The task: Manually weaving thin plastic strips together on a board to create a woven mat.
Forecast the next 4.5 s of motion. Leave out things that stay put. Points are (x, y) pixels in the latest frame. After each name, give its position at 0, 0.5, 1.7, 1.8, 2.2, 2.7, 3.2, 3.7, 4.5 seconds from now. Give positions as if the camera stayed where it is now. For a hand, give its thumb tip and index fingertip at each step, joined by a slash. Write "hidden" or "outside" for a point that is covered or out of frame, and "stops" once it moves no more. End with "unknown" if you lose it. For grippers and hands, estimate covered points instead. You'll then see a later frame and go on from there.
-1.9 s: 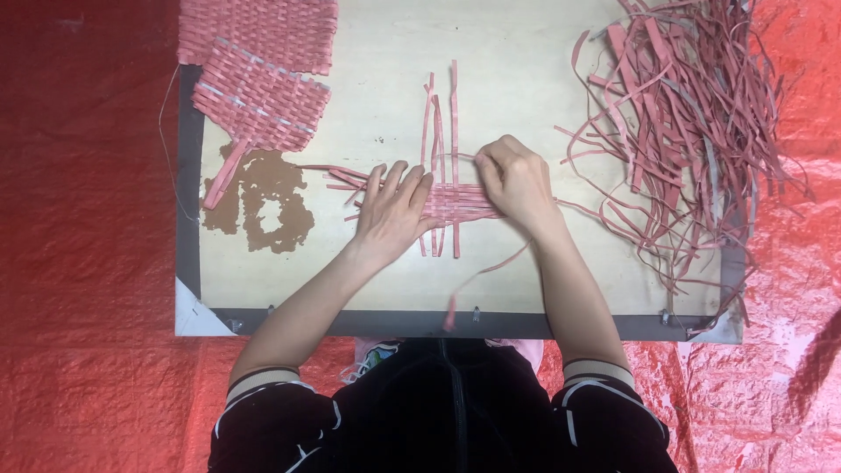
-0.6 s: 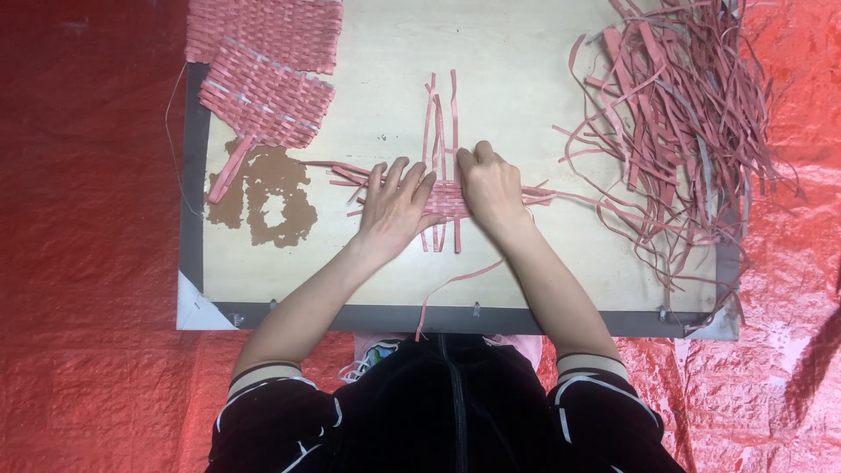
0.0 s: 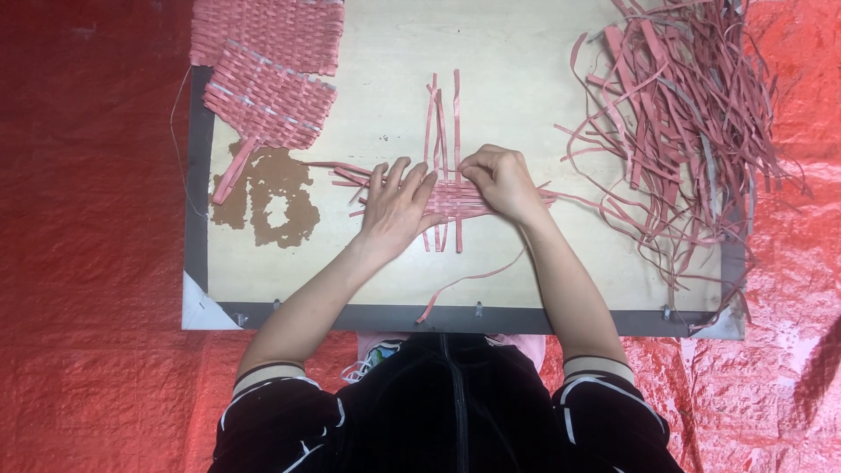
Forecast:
long thin pink plastic strip: (524, 246) (523, 244) (509, 252) (510, 250) (522, 247) (525, 240) (525, 239) (535, 242) (565, 186)
left hand: (444, 218)/(432, 177) (445, 219)/(432, 177) (443, 218)/(415, 169) (443, 218)/(416, 168) (444, 219)/(416, 174) (443, 219)/(415, 181) (447, 219)/(434, 164) (458, 231)/(443, 180) (459, 231)/(445, 179)
right hand: (466, 170)/(459, 170) (461, 177)/(454, 176) (447, 176)/(447, 179) (443, 177)/(443, 180) (457, 168)/(457, 165) (464, 170)/(460, 173) (462, 173)/(466, 185) (485, 178)/(472, 181) (584, 154)/(581, 144)

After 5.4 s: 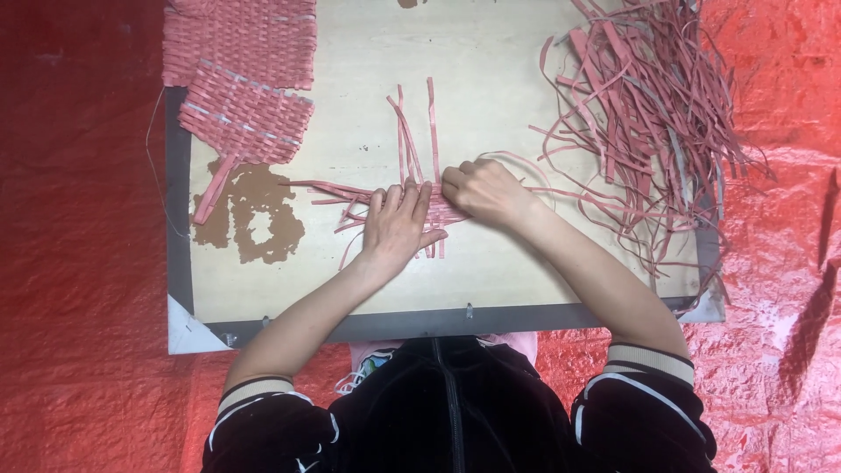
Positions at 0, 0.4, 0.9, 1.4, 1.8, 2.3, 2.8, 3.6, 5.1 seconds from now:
thin pale pink plastic strip: hidden hidden hidden hidden hidden (672, 236) (780, 170) (799, 121) (548, 120)
right hand: (453, 192)/(456, 194) (454, 190)/(451, 190) (450, 210)/(447, 188) (449, 215)/(455, 195) (626, 202)/(623, 192) (680, 240)/(679, 216) (797, 171)/(797, 153) outside (473, 146)/(460, 151)

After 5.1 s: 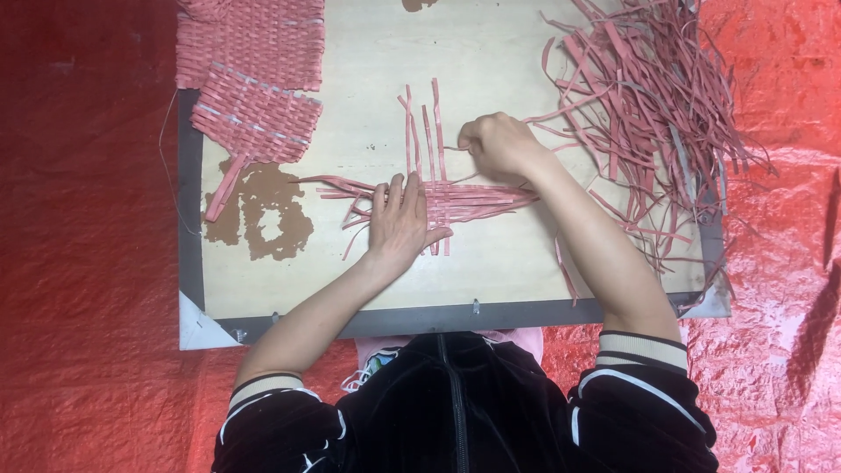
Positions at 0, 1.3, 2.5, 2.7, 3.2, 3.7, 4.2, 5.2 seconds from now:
thin pale pink plastic strip: (552, 116) (561, 158) (548, 159) (540, 144) (508, 75) (541, 81) (551, 114) (557, 113)
right hand: (478, 143)/(465, 148) (453, 158)/(447, 157) (449, 169)/(445, 168) (446, 163)/(445, 165) (446, 170)/(448, 171) (431, 172)/(428, 166) (429, 172)/(427, 169) (450, 159)/(450, 159)

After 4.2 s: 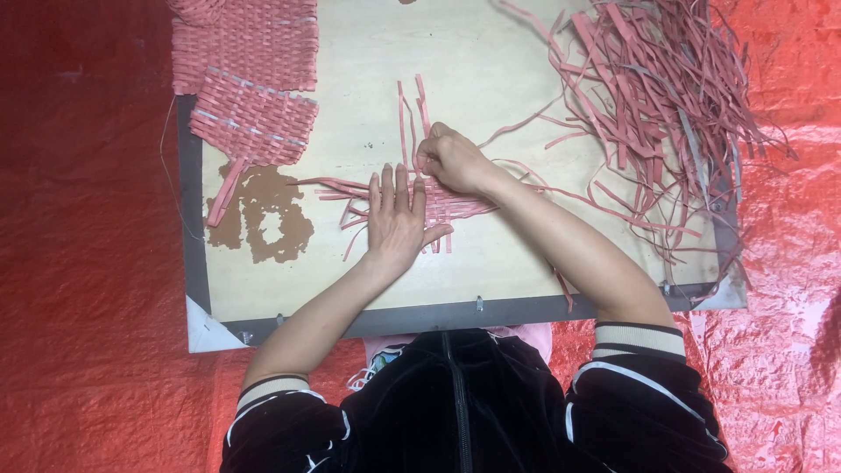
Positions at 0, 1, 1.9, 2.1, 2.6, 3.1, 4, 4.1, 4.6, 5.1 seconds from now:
thin pale pink plastic strip: (549, 105) (555, 105) (545, 100) (547, 101) (556, 119) (563, 126) (559, 131) (556, 129) (571, 143) (561, 124)
right hand: (426, 170)/(425, 166) (447, 156)/(447, 155) (454, 175)/(445, 176) (455, 176)/(444, 177) (452, 182)/(446, 177) (458, 179)/(452, 177) (546, 133)/(530, 132) (534, 137)/(530, 140) (605, 165)/(594, 155) (727, 138)/(723, 117)

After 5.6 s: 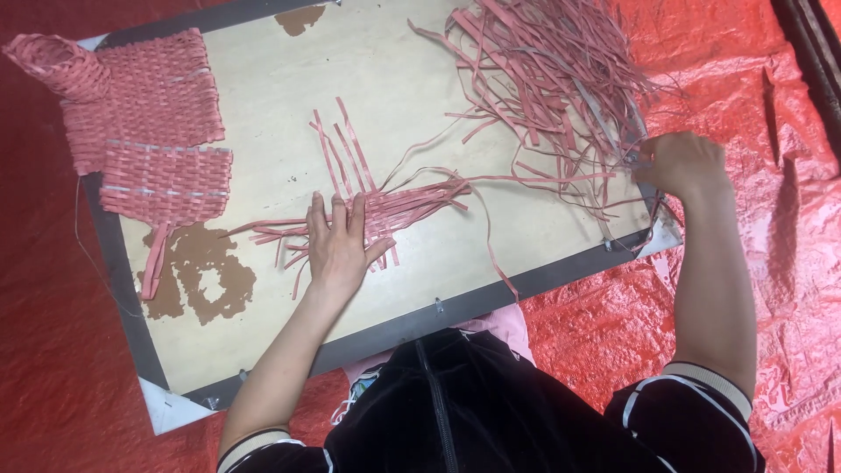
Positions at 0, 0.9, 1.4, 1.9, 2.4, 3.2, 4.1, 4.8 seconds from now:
flat pink plastic strip: (631, 151) (666, 71) (727, 19) hidden hidden hidden hidden hidden
wavy pink plastic strip: hidden hidden hidden hidden (599, 209) (604, 150) (474, 145) (481, 150)
right hand: (637, 173)/(640, 156) (728, 108)/(721, 112) (748, 81)/(744, 73) (640, 166)/(629, 146) (603, 210)/(601, 207) (645, 108)/(643, 108) (381, 162)/(380, 170) (377, 166)/(372, 173)

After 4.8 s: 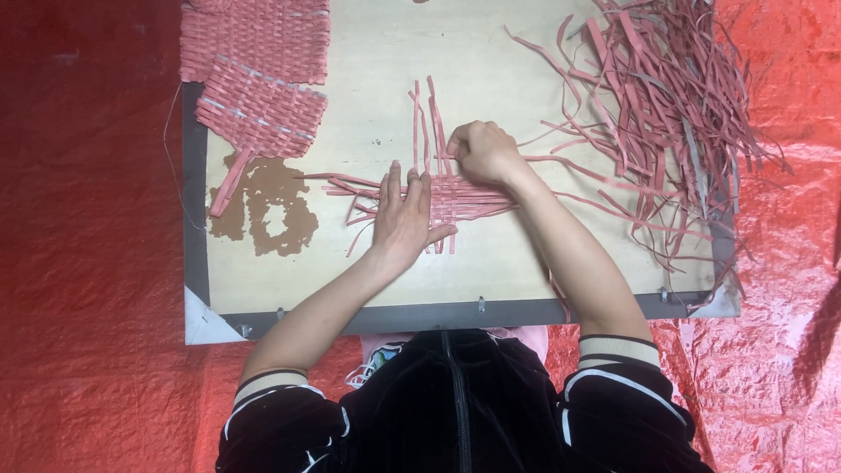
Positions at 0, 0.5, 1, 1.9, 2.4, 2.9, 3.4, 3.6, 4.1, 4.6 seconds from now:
wavy pink plastic strip: (572, 166) (554, 147) (548, 130) (545, 129) (547, 146) (546, 146) (538, 133) (537, 128) (536, 125) (532, 115)
right hand: (463, 151)/(454, 156) (449, 160)/(447, 158) (451, 165)/(442, 166) (453, 162)/(438, 165) (446, 165)/(443, 170) (448, 163)/(439, 172) (443, 163)/(440, 166) (443, 161)/(439, 167) (439, 159)/(437, 160) (440, 161)/(428, 168)

